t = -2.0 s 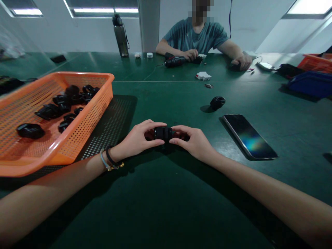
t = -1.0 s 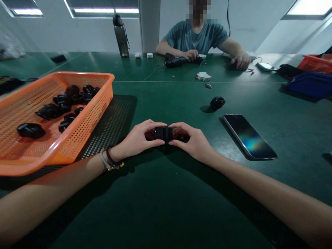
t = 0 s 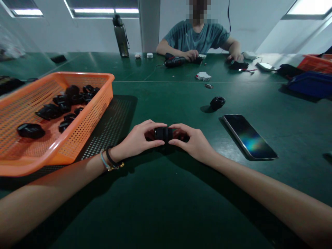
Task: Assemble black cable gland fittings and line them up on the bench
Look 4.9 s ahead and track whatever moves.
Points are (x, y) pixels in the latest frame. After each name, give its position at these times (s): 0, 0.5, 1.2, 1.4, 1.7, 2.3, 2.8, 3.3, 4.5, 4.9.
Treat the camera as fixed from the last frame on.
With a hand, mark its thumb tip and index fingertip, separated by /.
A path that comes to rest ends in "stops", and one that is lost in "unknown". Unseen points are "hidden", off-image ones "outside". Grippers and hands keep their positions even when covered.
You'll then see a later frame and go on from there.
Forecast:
left hand: (164, 142)/(167, 128) (164, 143)/(167, 128) (163, 143)/(167, 129) (164, 143)/(167, 128) (164, 143)/(168, 128) (165, 144)/(167, 129) (165, 144)/(166, 130) (165, 146)/(166, 131) (167, 147)/(166, 134) (168, 148)/(166, 136)
right hand: (169, 142)/(166, 131) (168, 141)/(166, 131) (168, 140)/(165, 132) (168, 140)/(165, 132) (168, 140)/(165, 134) (168, 142)/(165, 130) (168, 143)/(167, 134) (167, 143)/(168, 137) (164, 148)/(164, 134) (165, 153)/(165, 136)

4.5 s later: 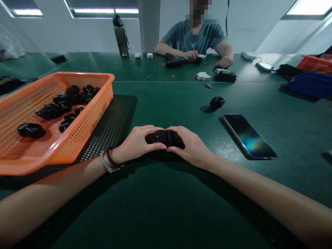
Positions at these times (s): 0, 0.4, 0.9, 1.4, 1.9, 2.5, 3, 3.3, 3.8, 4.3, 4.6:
left hand: (167, 146)/(166, 134) (168, 147)/(166, 136) (169, 152)/(167, 135) (169, 154)/(165, 136) (168, 150)/(166, 133) (167, 149)/(167, 135) (168, 150)/(165, 135) (169, 152)/(165, 136) (167, 147)/(165, 133) stops
right hand: (164, 147)/(164, 134) (165, 152)/(165, 135) (168, 154)/(165, 136) (165, 151)/(164, 137) (164, 146)/(164, 135) (166, 150)/(164, 135) (167, 149)/(166, 136) (167, 148)/(166, 137) (166, 144)/(165, 133) (166, 147)/(166, 133) (167, 149)/(166, 134)

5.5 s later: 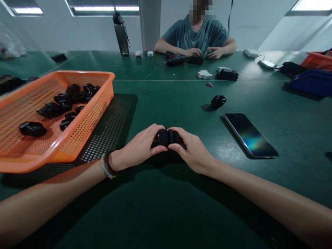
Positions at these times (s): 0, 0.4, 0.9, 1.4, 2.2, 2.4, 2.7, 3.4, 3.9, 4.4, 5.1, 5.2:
left hand: (171, 149)/(166, 136) (171, 145)/(166, 134) (167, 140)/(170, 136) (168, 133)/(167, 135) (169, 138)/(168, 132) (169, 138)/(168, 134) (169, 140)/(167, 135) (169, 143)/(165, 133) (171, 139)/(169, 131) (169, 139)/(168, 133) (170, 142)/(167, 133) (171, 142)/(167, 134)
right hand: (168, 142)/(165, 135) (167, 139)/(165, 134) (167, 149)/(163, 132) (168, 142)/(167, 129) (170, 140)/(167, 128) (170, 141)/(167, 128) (169, 138)/(166, 130) (168, 134)/(165, 132) (168, 143)/(164, 125) (169, 144)/(165, 128) (168, 138)/(166, 131) (168, 137)/(166, 131)

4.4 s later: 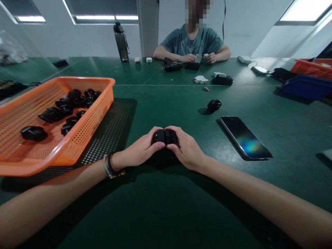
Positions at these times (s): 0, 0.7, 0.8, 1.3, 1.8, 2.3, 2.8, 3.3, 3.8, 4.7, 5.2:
left hand: (167, 142)/(166, 136) (168, 145)/(166, 137) (169, 145)/(165, 137) (168, 145)/(165, 132) (168, 142)/(167, 138) (170, 147)/(166, 136) (171, 153)/(165, 137) (169, 145)/(168, 142) (169, 146)/(167, 138) (171, 148)/(164, 136) (170, 143)/(168, 143)
right hand: (167, 146)/(163, 132) (166, 140)/(164, 135) (166, 140)/(164, 134) (167, 139)/(164, 133) (168, 151)/(164, 134) (169, 149)/(165, 134) (167, 145)/(164, 136) (169, 153)/(163, 135) (168, 149)/(165, 134) (167, 140)/(164, 137) (169, 152)/(164, 134)

